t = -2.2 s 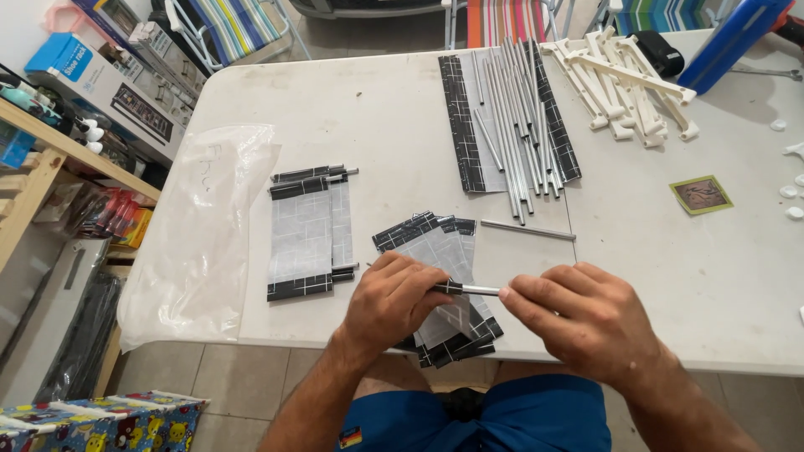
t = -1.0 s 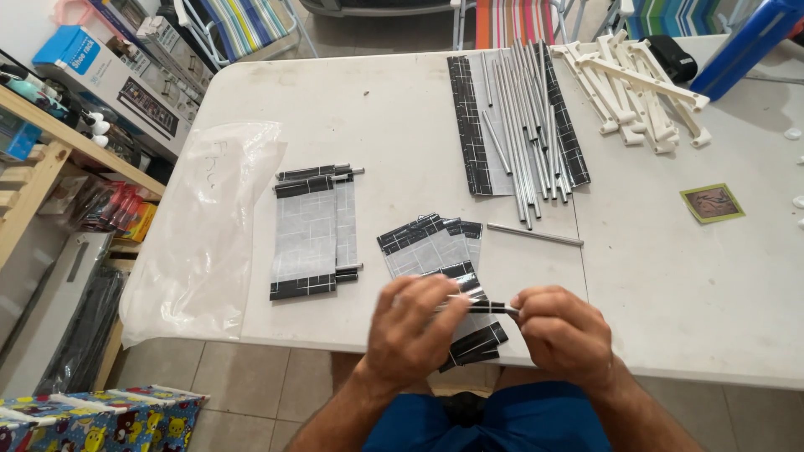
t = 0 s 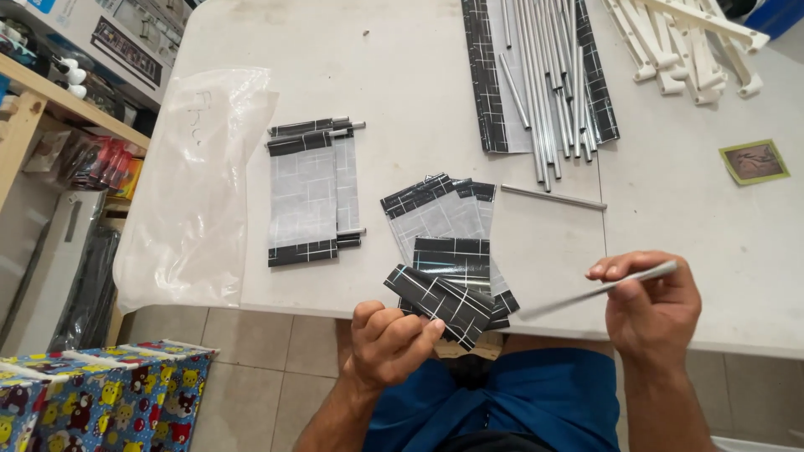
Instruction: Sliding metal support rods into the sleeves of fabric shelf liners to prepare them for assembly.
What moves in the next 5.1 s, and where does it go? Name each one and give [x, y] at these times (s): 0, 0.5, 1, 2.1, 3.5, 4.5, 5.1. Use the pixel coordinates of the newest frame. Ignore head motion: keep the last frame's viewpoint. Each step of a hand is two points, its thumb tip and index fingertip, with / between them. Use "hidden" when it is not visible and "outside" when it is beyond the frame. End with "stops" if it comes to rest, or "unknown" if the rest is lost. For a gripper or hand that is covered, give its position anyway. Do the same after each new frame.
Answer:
black and gray grid-patterned fabric liner: [442, 291] [451, 306] [471, 320] [470, 316] [459, 320] [456, 323] [455, 327]
short silver metal rod: [598, 289] [512, 332] [545, 292] [521, 304] [544, 291] [539, 287] [537, 281]
left hand: [428, 315]/[438, 324] [434, 322]/[434, 328] [440, 347]/[435, 296] [461, 294]/[466, 289] [439, 319]/[437, 275] [438, 327]/[439, 281] [449, 314]/[449, 285]
right hand: [619, 279]/[634, 266] [469, 322]/[478, 322] [488, 294]/[493, 283] [474, 305]/[481, 306] [571, 308]/[578, 288] [566, 303]/[575, 288] [574, 291]/[573, 273]

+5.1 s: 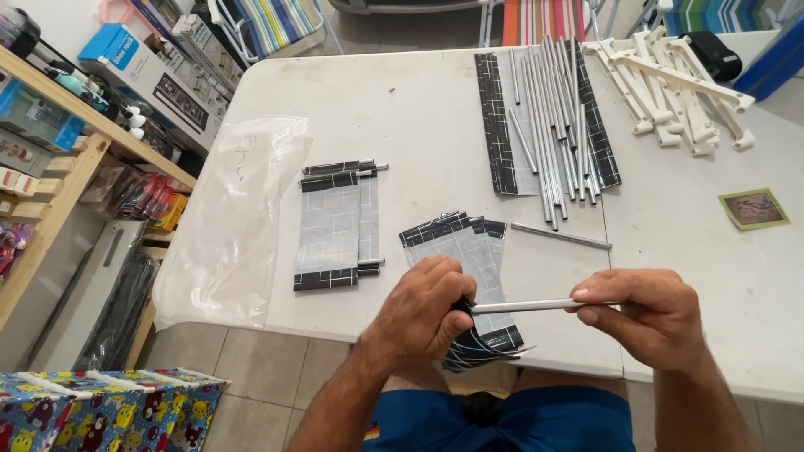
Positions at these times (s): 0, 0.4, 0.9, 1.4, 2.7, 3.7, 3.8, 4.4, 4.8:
black and gray grid-patterned fabric liner: [470, 339] [474, 336] [473, 330] [475, 330] [462, 290] [444, 234] [445, 223] [437, 237] [437, 237]
short silver metal rod: [546, 305] [545, 304] [542, 299] [536, 296] [422, 234] [422, 170] [423, 164] [387, 198] [387, 198]
left hand: [464, 324]/[465, 303] [464, 315]/[463, 297] [473, 294]/[465, 283] [465, 283]/[480, 283] [432, 238]/[444, 226] [413, 190]/[431, 164] [421, 180]/[434, 159] [355, 279]/[359, 237] [336, 302]/[331, 269]
right hand: [581, 315]/[579, 297] [586, 315]/[577, 296] [590, 315]/[582, 310] [582, 309]/[572, 302] [568, 263]/[547, 232] [510, 310]/[511, 253] [502, 295]/[516, 248] [467, 321]/[469, 286] [466, 320]/[467, 284]

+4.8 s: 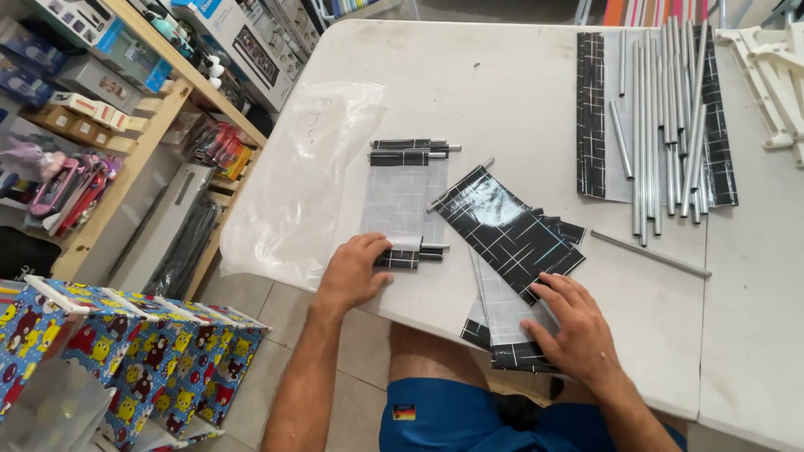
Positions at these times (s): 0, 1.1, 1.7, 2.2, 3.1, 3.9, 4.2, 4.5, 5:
black and gray grid-patterned fabric liner: [396, 207] [417, 242] [410, 241] [406, 244] [405, 245] [404, 246] [404, 246] [392, 245] [397, 245]
short silver metal rod: [651, 254] [626, 263] [488, 300] [488, 301] [489, 301] [489, 306] [494, 296] [490, 288] [499, 274]
left hand: [391, 278]/[390, 244] [445, 301]/[448, 293] [443, 297]/[443, 294] [444, 298]/[444, 295] [445, 298]/[444, 296] [443, 298]/[444, 296] [446, 299]/[450, 289] [447, 290]/[449, 290] [448, 293]/[454, 282]
right hand: [525, 323]/[533, 285] [621, 263]/[617, 258] [487, 303]/[475, 290] [490, 306]/[477, 292] [490, 305]/[478, 292] [492, 310]/[479, 301] [490, 299]/[479, 296] [488, 288]/[479, 293] [484, 279]/[473, 278]

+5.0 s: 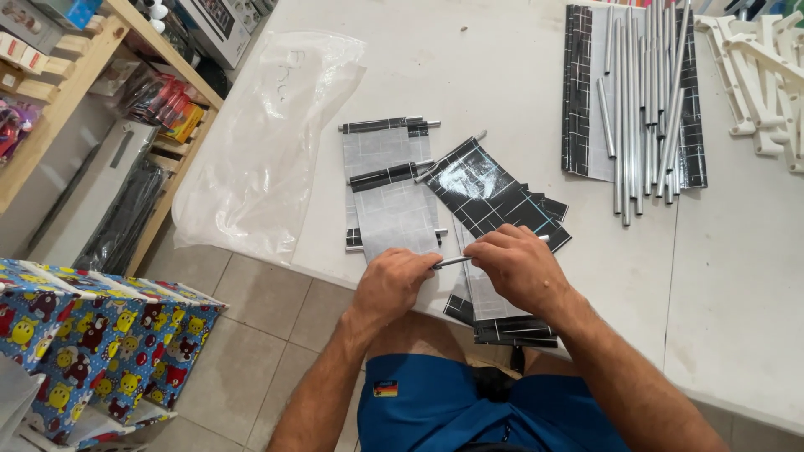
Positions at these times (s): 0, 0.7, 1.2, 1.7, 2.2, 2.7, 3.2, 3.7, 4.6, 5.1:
black and gray grid-patterned fabric liner: [492, 201] [492, 201] [492, 201] [492, 201] [492, 201] [492, 201] [492, 201] [492, 201] [512, 221] [578, 230]
short silver metal rod: [451, 157] [451, 157] [451, 157] [451, 157] [451, 157] [451, 157] [451, 157] [451, 157] [463, 168] [575, 181]
black and gray grid-patterned fabric liner: [393, 218] [395, 222] [395, 221] [396, 222] [396, 221] [394, 224] [389, 220] [385, 206] [363, 199] [363, 199]
short silver metal rod: [490, 252] [469, 285] [468, 285] [470, 285] [475, 279] [459, 270] [425, 272] [396, 245] stops
left hand: [433, 271]/[440, 260] [433, 265]/[434, 249] [433, 264]/[432, 247] [433, 264]/[432, 247] [440, 272]/[443, 255] [438, 272]/[447, 252] [433, 273]/[437, 273] [370, 183]/[366, 175] [438, 198]/[433, 190] [546, 188]/[557, 177]
right hand: [472, 257]/[461, 256] [465, 288]/[457, 279] [466, 286]/[456, 277] [468, 284]/[457, 276] [474, 281]/[461, 276] [458, 282]/[454, 262] [466, 275]/[471, 246] [541, 295]/[545, 274] [538, 293]/[542, 277] [641, 277]/[655, 269]

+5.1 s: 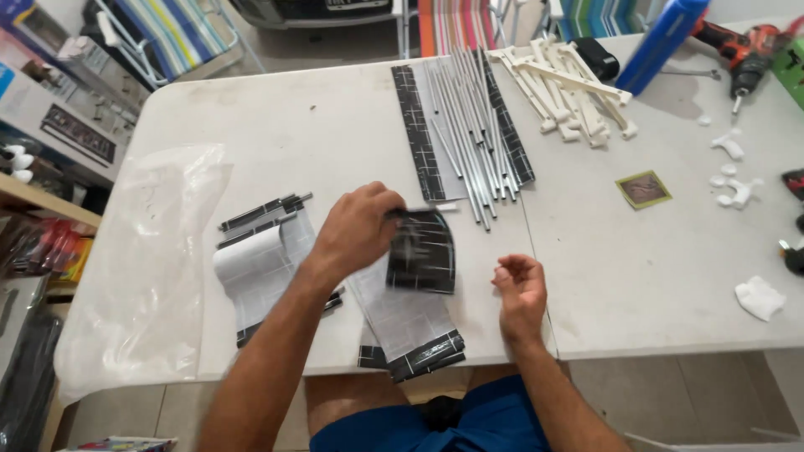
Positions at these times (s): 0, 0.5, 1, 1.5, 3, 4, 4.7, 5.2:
black and gray grid-patterned fabric liner: [420, 251] [400, 267] [413, 287] [411, 289] [415, 296] [412, 301] [408, 301] [401, 296]
short silver metal rod: [412, 210] [370, 320] [419, 351] stops
short silver metal rod: [446, 149] [446, 149] [441, 151] [435, 154] [463, 227] [458, 225] [464, 223] [456, 224]
left hand: [394, 222]/[399, 210] [372, 315]/[375, 313] [403, 340]/[409, 343] [423, 253]/[420, 249] [418, 230]/[428, 238] [419, 234]/[429, 241] [426, 229]/[430, 224] [426, 227]/[438, 209]
right hand: [501, 268]/[510, 258] [471, 213]/[474, 206] [443, 150]/[443, 159] [454, 178]/[442, 171] [476, 220]/[468, 218] stops

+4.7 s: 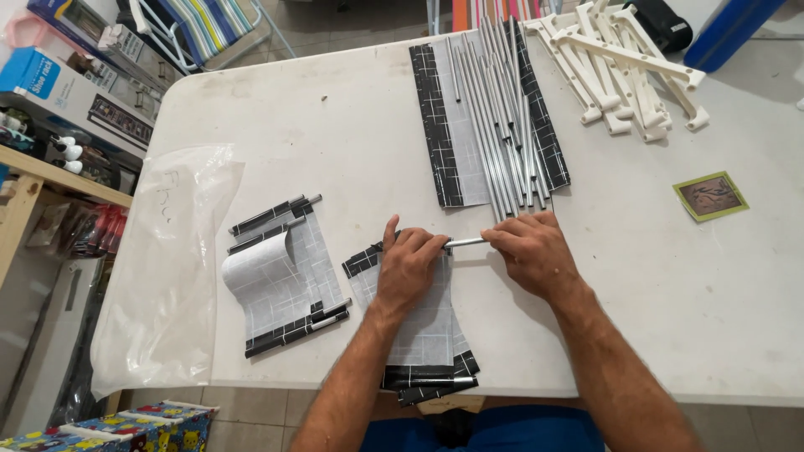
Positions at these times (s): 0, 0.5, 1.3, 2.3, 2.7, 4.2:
black and gray grid-patterned fabric liner: [420, 320] [411, 316] [436, 315] [266, 296] stops
short silver metal rod: [428, 380] [428, 380] [439, 368] [275, 351] stops
short silver metal rod: [482, 240] [472, 243] [451, 247] [258, 235] stops
left hand: [439, 247]/[444, 240] [437, 246]/[451, 227] [470, 251]/[490, 230] [376, 266]/[374, 244] [414, 282]/[406, 257] [412, 283]/[404, 258]
right hand: [494, 240]/[487, 240] [490, 242]/[480, 245] [506, 242]/[487, 203] [459, 254]/[459, 235] [432, 110]/[437, 84] [504, 95]/[504, 109]

